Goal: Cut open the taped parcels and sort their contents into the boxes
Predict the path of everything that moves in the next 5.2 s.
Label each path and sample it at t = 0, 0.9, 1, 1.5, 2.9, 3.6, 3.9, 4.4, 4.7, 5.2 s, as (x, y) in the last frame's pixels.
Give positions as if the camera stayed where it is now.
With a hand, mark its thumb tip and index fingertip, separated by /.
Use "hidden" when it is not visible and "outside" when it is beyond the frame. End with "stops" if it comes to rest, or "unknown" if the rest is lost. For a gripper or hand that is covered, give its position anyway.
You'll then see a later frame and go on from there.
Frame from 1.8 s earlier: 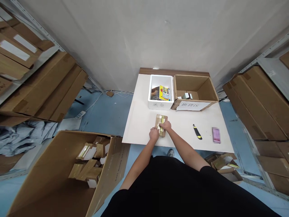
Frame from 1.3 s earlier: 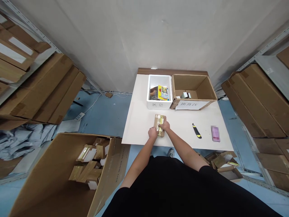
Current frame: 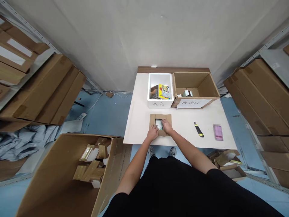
small brown taped cardboard parcel: (160, 124) (153, 124) (151, 125) (151, 125) (152, 126) (148, 125) stops
green and white product box: (159, 125) (159, 125) (159, 125) (148, 124) (150, 125) (156, 120) (170, 120) (175, 125) stops
small clear air pillow: hidden (151, 124) (149, 124) hidden hidden hidden (179, 124) stops
left hand: (157, 131)/(159, 131) (152, 137)/(154, 136) (151, 137)/(153, 137) (151, 138)/(152, 138) (148, 138)/(150, 137) unknown
right hand: (164, 126)/(160, 122) (153, 127)/(152, 123) (150, 127)/(150, 122) (151, 129)/(149, 125) (148, 127)/(155, 118) (157, 122)/(165, 111) (169, 122)/(175, 116) (171, 131)/(174, 126) (175, 133)/(176, 124) (174, 130)/(174, 125)

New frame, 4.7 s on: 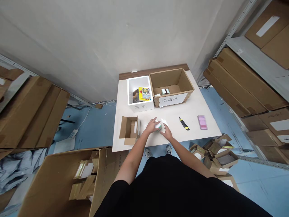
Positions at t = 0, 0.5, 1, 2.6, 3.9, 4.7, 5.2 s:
green and white product box: (158, 126) (156, 126) (156, 126) (156, 127) (155, 131) stops
pale cream bottle: hidden hidden hidden (156, 111) (152, 104) (152, 107) (152, 113)
left hand: (159, 129)/(160, 122) (155, 121)/(156, 117) (156, 126)/(157, 122) (157, 132)/(153, 117) (154, 101)/(138, 83) (152, 103)/(143, 83) (152, 108)/(152, 94)
right hand: (161, 132)/(161, 124) (159, 130)/(158, 125) (157, 128)/(158, 124) (155, 109)/(161, 103) (149, 117)/(160, 92) (149, 118)/(159, 95) (152, 121)/(156, 102)

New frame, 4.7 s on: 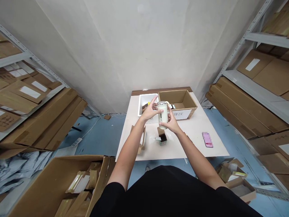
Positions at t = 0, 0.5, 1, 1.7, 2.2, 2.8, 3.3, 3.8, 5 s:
pale cream bottle: (163, 115) (162, 121) (162, 132) hidden hidden hidden hidden hidden hidden
left hand: (163, 111)/(157, 96) (162, 116)/(163, 104) (161, 129)/(163, 124) (165, 140)/(165, 134) (165, 137)/(165, 137) (163, 134)/(163, 132) (162, 135)/(162, 133) (161, 136)/(161, 133) (161, 142)/(161, 137)
right hand: (160, 123)/(168, 106) (161, 128)/(165, 113) (165, 136)/(166, 139) (165, 135)/(166, 140) (166, 135)/(167, 140) (167, 135)/(166, 139) (164, 140)/(163, 137) stops

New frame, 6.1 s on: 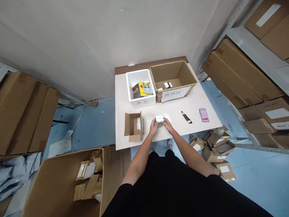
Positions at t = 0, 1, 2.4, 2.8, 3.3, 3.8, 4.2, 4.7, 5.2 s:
small brown taped cardboard parcel: (135, 126) (135, 126) (135, 126) (135, 126) (135, 126) (136, 126) (139, 124) (148, 121) (150, 120)
green and white product box: (159, 121) (172, 78) (174, 80) stops
clear plastic padding: hidden hidden (149, 125) (156, 127) (158, 122) (139, 126) (147, 123) stops
small clear air pillow: (167, 117) (167, 117) (166, 118) (161, 120) (160, 121) (159, 123) (160, 122) (161, 119) (151, 119)
left hand: (159, 121)/(157, 118) (174, 72)/(172, 70) (152, 128)/(149, 121) (157, 126)/(158, 125) (157, 126)/(157, 121) (134, 133)/(135, 128) (140, 136)/(142, 135) (149, 132)/(151, 131) (147, 132)/(148, 130)
right hand: (162, 121)/(162, 118) (179, 71)/(178, 70) (166, 121)/(166, 116) (162, 124)/(160, 121) (158, 121)/(158, 121) (136, 127)/(135, 121) (159, 125)/(160, 120) (165, 121)/(164, 121) (153, 127)/(153, 122)

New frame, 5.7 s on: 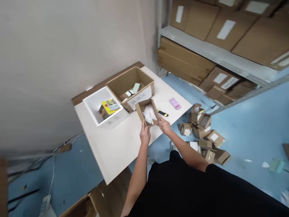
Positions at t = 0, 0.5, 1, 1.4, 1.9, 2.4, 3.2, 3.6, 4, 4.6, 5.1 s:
small brown taped cardboard parcel: (148, 113) (219, 109) (226, 117) hidden hidden hidden hidden hidden hidden hidden hidden
clear plastic padding: (149, 115) (208, 113) hidden hidden hidden hidden hidden hidden hidden hidden hidden
small clear air pillow: (149, 112) (222, 109) hidden hidden hidden hidden hidden hidden hidden hidden hidden
brown parcel with white label: outside outside outside outside outside outside outside outside outside outside (118, 136)
left hand: (150, 129)/(151, 126) (211, 116)/(213, 116) (222, 114)/(226, 110) (179, 111)/(178, 104) (108, 189)/(98, 186) outside outside outside outside outside (114, 148)/(109, 145)
right hand: (158, 125)/(156, 125) (218, 123)/(218, 121) (231, 121)/(232, 117) (185, 106)/(183, 99) (114, 175)/(104, 171) outside outside outside outside outside (128, 135)/(127, 129)

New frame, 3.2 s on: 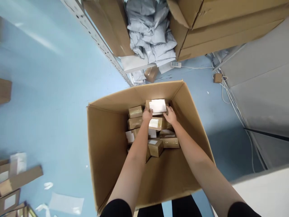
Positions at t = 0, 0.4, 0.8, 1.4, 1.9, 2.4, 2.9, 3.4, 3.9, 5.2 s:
brown parcel with white label: (157, 107) (150, 109) (149, 111) (247, 168) outside outside outside outside outside outside
left hand: (151, 110)/(147, 107) (143, 113)/(142, 110) (140, 120)/(138, 113) (214, 175)/(207, 150) outside outside outside outside outside outside
right hand: (164, 113)/(166, 106) (158, 110)/(159, 107) (163, 113)/(162, 107) outside outside outside outside outside outside outside

